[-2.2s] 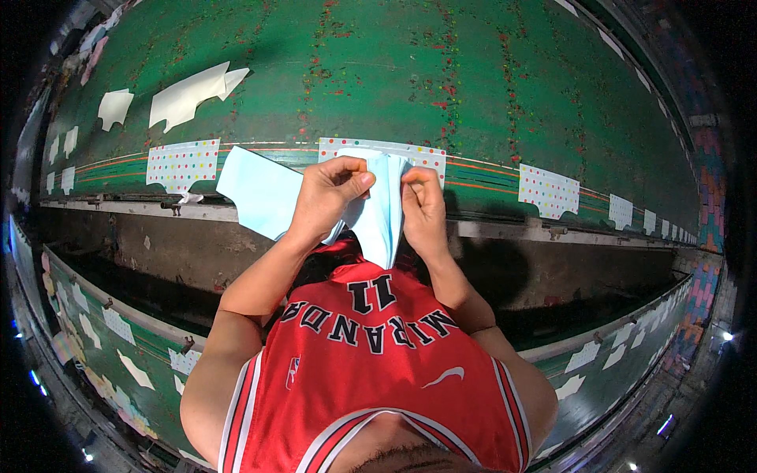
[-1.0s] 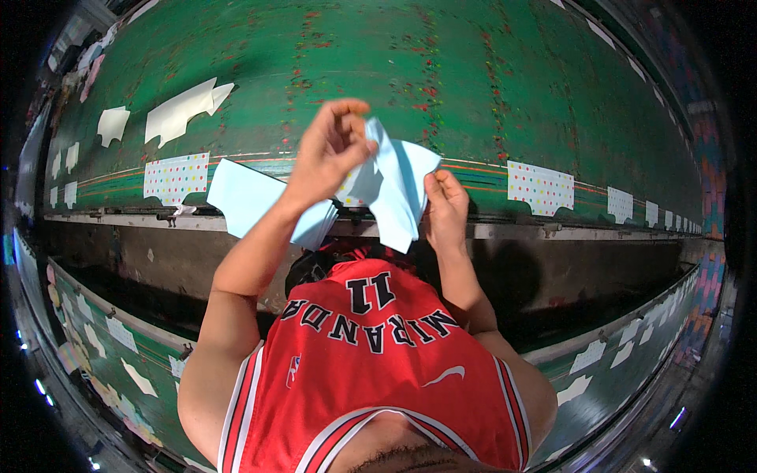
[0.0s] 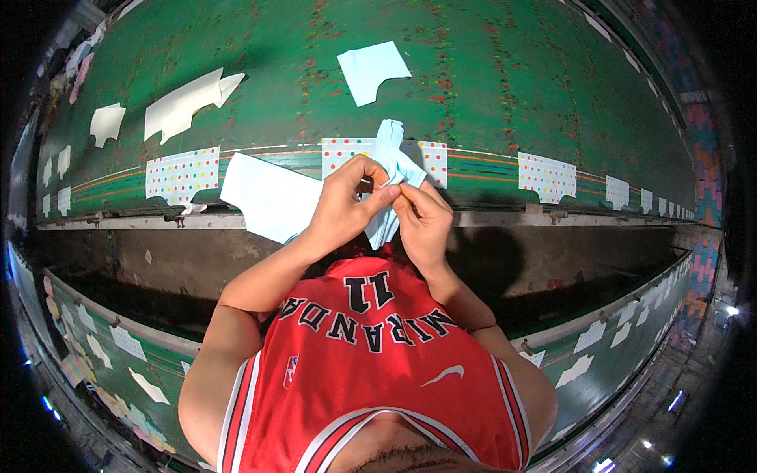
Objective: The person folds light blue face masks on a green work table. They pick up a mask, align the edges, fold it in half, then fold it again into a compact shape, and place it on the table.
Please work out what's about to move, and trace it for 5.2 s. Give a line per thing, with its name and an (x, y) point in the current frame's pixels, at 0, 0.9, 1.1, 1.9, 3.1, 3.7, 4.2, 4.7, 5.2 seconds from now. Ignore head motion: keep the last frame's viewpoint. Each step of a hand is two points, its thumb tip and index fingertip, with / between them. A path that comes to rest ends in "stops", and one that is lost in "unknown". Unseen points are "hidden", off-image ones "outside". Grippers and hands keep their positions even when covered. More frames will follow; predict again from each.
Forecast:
stack of small light blue fabric pieces: (388, 177) (340, 192) (352, 184) (532, 214) (513, 183) (360, 259) (343, 281) (424, 289) (558, 249)
stack of large light blue fabric pieces: (277, 196) (277, 196) (277, 196) (277, 196) (277, 196) (277, 196) (285, 194) (435, 177) (594, 234)
light blue fabric piece: hidden hidden hidden (526, 137) (542, 114) stops
left hand: (394, 190)/(384, 181) (337, 186)/(334, 186) (346, 175)/(345, 172) (562, 122)/(557, 123) (519, 200)/(504, 189) (343, 263)/(331, 251) (325, 287)/(320, 277) (415, 287)/(413, 272) (554, 239)/(543, 231)
right hand: (394, 195)/(399, 184) (355, 193)/(358, 191) (374, 184)/(375, 183) (544, 204)/(539, 204) (509, 203)/(525, 166) (355, 206)/(349, 178) (332, 206)/(337, 192) (482, 177)/(452, 140) (609, 250)/(603, 217)

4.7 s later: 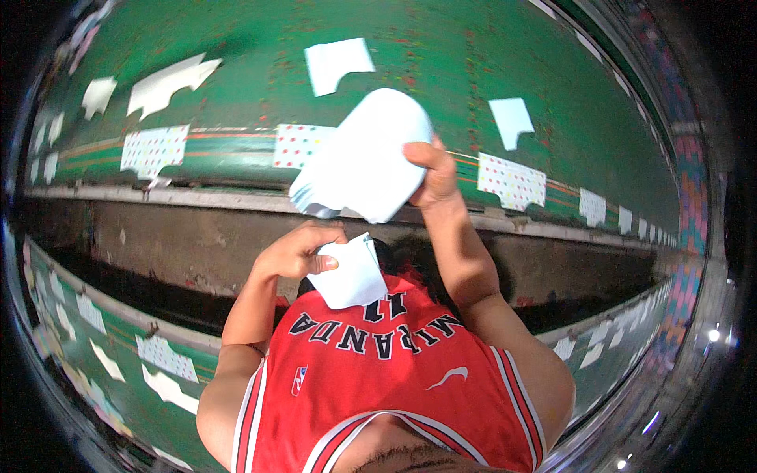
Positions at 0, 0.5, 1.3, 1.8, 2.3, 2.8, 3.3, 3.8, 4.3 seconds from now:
stack of small light blue fabric pieces: (349, 273) (509, 249) (580, 275) (597, 261) (611, 248) (613, 241) (615, 242) (613, 251) (626, 253)
stack of large light blue fabric pieces: (367, 157) (555, 239) hidden hidden hidden hidden (608, 224) (608, 239) (614, 238)
light blue fabric piece: hidden hidden hidden hidden hidden (563, 252) (564, 243) (588, 166) (594, 172)
left hand: (338, 269)/(341, 255) (501, 234)/(492, 227) (584, 259)/(589, 252) (598, 262)/(595, 255) (613, 238)/(611, 235) (612, 237)/(611, 232) (615, 227)/(612, 226) (628, 180)/(623, 175) (631, 253)/(627, 243)
right hand: (406, 153)/(385, 120) (573, 256)/(567, 222) (589, 272)/(581, 266) (598, 263)/(594, 260) (612, 245)/(609, 242) (615, 237)/(611, 236) (616, 238)/(613, 233) (624, 247)/(617, 243) (629, 246)/(624, 246)

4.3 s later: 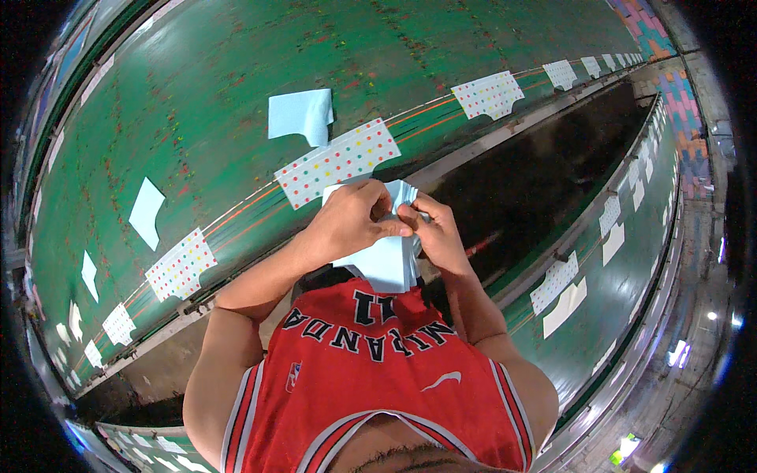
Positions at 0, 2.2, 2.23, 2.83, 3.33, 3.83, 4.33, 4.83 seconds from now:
stack of small light blue fabric pieces: (390, 236) (573, 130) (573, 128) (587, 109) (604, 104) (615, 112) (617, 123) (619, 123)
stack of large light blue fabric pieces: (352, 219) (562, 126) (562, 124) hidden hidden hidden hidden hidden
light blue fabric piece: hidden hidden hidden hidden hidden hidden (560, 74) (535, 40)
left hand: (405, 230)/(381, 213) (518, 68)/(515, 61) (527, 81)/(527, 75) (586, 104)/(579, 101) (602, 97)/(597, 96) (614, 108)/(609, 105) (605, 68)/(600, 66) (610, 100)/(610, 96)
right hand: (399, 210)/(397, 211) (578, 125)/(573, 123) (578, 121)/(573, 120) (589, 101)/(586, 106) (605, 98)/(602, 102) (617, 108)/(613, 108) (622, 118)/(618, 120) (625, 120)/(621, 123)

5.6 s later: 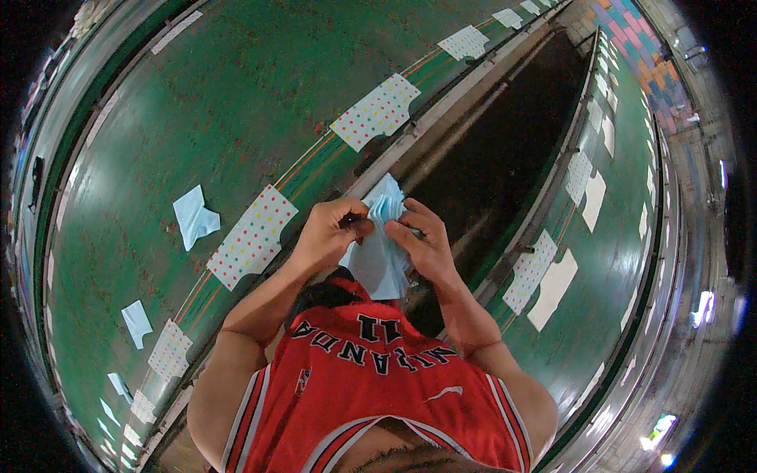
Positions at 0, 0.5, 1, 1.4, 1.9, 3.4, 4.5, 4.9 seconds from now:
stack of small light blue fabric pieces: (381, 240) (399, 183) (414, 173) (443, 138) (479, 112) (483, 117) (510, 101) (520, 90)
left hand: (367, 230)/(363, 224) (387, 171)/(381, 169) (399, 154)/(394, 158) (434, 126)/(424, 130) (463, 104)/(452, 94) (475, 110)/(468, 109) (515, 98)/(498, 89) (517, 82)/(510, 80)
right hand: (387, 227)/(397, 233) (400, 176)/(406, 176) (415, 161)/(422, 164) (444, 126)/(449, 129) (480, 102)/(483, 105) (485, 106)/(489, 110) (512, 94)/(511, 98) (523, 84)/(520, 88)

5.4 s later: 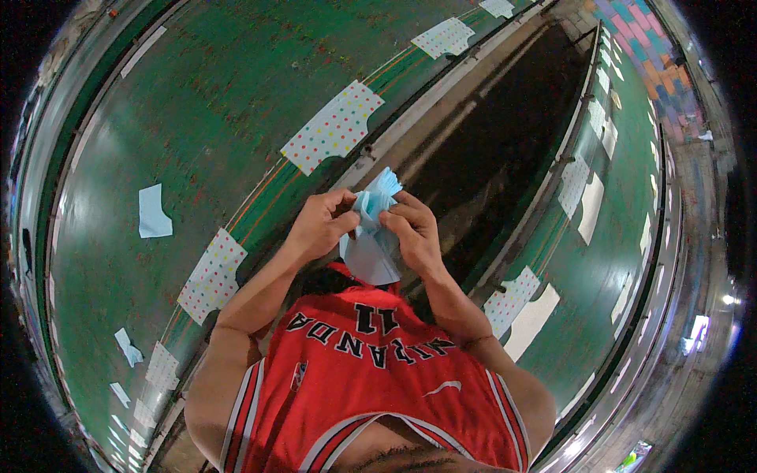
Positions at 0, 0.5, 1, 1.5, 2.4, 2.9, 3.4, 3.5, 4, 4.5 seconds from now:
stack of small light blue fabric pieces: (374, 229) (428, 150) (444, 117) (461, 84) (520, 53) (538, 63) (534, 60) (537, 55) hidden hidden
stack of large light blue fabric pieces: hidden hidden hidden hidden hidden hidden hidden hidden (555, 48) (540, 15)
light blue fabric piece: hidden (269, 75) (233, 86) stops
left hand: (360, 216)/(363, 208) (250, 84)/(245, 80) (435, 122)/(432, 108) (448, 81)/(444, 80) (512, 52)/(505, 47) outside (526, 59)/(510, 51) (528, 53)/(509, 48) (537, 30)/(543, 49) outside
right hand: (384, 218)/(384, 221) (445, 138)/(441, 143) (449, 107)/(451, 111) (464, 74)/(463, 74) (524, 49)/(521, 48) (542, 56)/(538, 57) (543, 52)/(542, 46) (546, 50)/(547, 42) (572, 35)/(557, 21) (573, 17)/(564, 15)

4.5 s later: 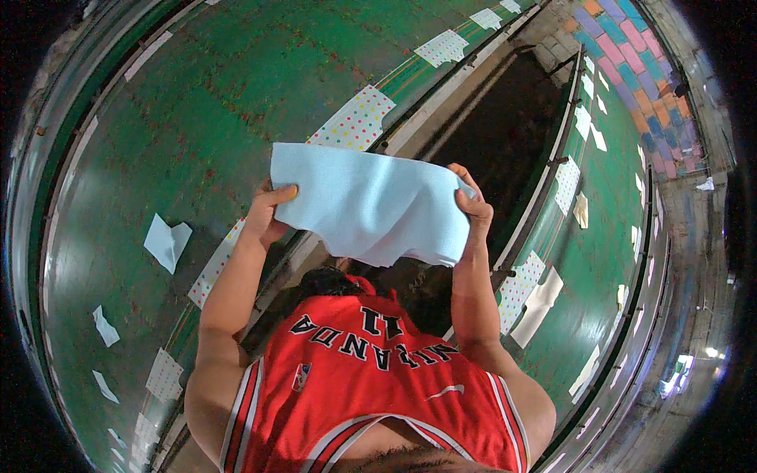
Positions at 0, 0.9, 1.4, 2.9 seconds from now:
stack of small light blue fabric pieces: hidden (332, 156) (304, 111) (339, 93)
stack of large light blue fabric pieces: (369, 203) (374, 133) (339, 91) (347, 78)
left hand: (294, 187)/(296, 168) (332, 157)/(327, 147) (304, 102)/(290, 104) (337, 89)/(336, 90)
right hand: (459, 193)/(450, 169) (419, 90)/(417, 77) (375, 73)/(367, 71) (350, 86)/(344, 88)

